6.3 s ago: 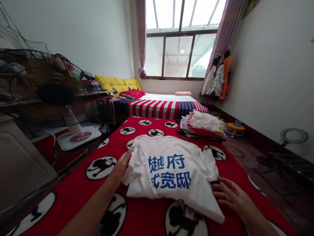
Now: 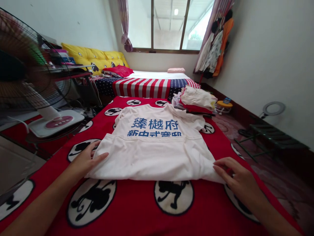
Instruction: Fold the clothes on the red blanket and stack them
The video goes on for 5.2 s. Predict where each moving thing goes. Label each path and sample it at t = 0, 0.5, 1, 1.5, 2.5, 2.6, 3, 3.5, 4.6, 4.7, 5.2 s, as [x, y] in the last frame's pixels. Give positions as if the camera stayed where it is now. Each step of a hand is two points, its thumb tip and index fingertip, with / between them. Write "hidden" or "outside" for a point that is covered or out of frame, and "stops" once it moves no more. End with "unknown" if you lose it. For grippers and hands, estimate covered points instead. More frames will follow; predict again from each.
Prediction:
right hand: [215, 167]/[215, 165] [230, 178]/[230, 180] [203, 149]/[199, 143] [201, 141]/[199, 136] [152, 136]/[152, 134] [153, 139]/[152, 133] [193, 174]/[191, 165] [220, 182]/[222, 173] [194, 160]/[187, 153] [184, 165]/[179, 150] [180, 147]/[186, 137]

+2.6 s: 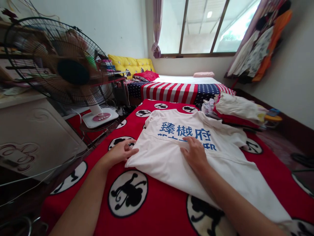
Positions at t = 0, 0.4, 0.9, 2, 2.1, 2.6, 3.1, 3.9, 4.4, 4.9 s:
white T-shirt with blue print: [187, 152] [185, 151] [185, 150] [187, 150] [185, 148] [187, 150] [186, 150] [192, 158] [198, 183] [189, 172]
left hand: [139, 149]/[137, 141] [130, 165]/[126, 157] [119, 160]/[119, 160] [188, 162]/[192, 161] [185, 162]/[188, 153] [178, 158]/[168, 140] [165, 169]/[166, 151] [122, 167]/[141, 166] [171, 174]/[175, 162] [190, 154]/[190, 143]
right hand: [183, 147]/[182, 140] [238, 201]/[235, 189] [277, 224]/[280, 212] [240, 184]/[228, 172] [221, 185]/[214, 165] [213, 162]/[221, 151] [217, 180]/[211, 163] outside/[310, 215] [283, 195]/[271, 185] unknown

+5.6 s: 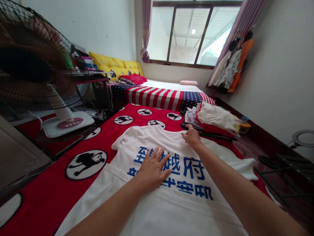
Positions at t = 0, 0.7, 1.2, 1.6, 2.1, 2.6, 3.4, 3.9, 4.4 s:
white T-shirt with blue print: [169, 190] [170, 189] [166, 192] [164, 189] [165, 188] [165, 189] [166, 193] [171, 192] [169, 198]
left hand: [172, 170]/[171, 156] [172, 170]/[171, 155] [144, 146]/[145, 147] [122, 150]/[119, 147] [104, 130]/[104, 134] [105, 133]/[105, 134] [127, 139]/[129, 131] [97, 192]/[88, 195] outside/[89, 222]
right hand: [183, 134]/[185, 129] [185, 142]/[185, 136] [177, 160]/[178, 150] [177, 159]/[178, 150] [177, 159]/[178, 150] [177, 159]/[178, 150] [177, 159]/[178, 150] [174, 157]/[174, 153] unknown

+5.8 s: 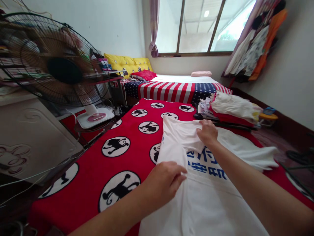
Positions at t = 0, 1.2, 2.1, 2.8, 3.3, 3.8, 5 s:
white T-shirt with blue print: [199, 172] [199, 167] [204, 187] [211, 185] [203, 178] [202, 180] [197, 180]
left hand: [185, 178]/[188, 174] [185, 165]/[181, 149] [172, 234]/[172, 222] [209, 187]/[207, 165] [210, 193]/[208, 171] [200, 165]/[196, 151] [204, 151]/[203, 151]
right hand: [198, 130]/[197, 124] [183, 130]/[183, 124] outside outside [255, 160]/[267, 165] [245, 136]/[248, 138] unknown

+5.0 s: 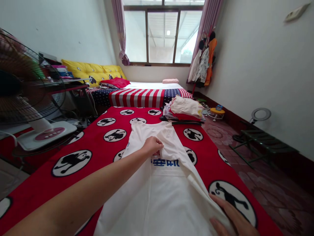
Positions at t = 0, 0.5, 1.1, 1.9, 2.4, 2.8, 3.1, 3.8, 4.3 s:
white T-shirt with blue print: [159, 174] [158, 172] [152, 169] [156, 162] [156, 163] [156, 163] [156, 163] [156, 164] [153, 173]
left hand: [164, 147]/[164, 147] [163, 126]/[165, 125] [151, 134]/[151, 134] [145, 140]/[145, 131] [146, 140]/[145, 132] [146, 140]/[145, 131] [145, 140]/[145, 132] [144, 141]/[144, 134] [153, 143]/[151, 135]

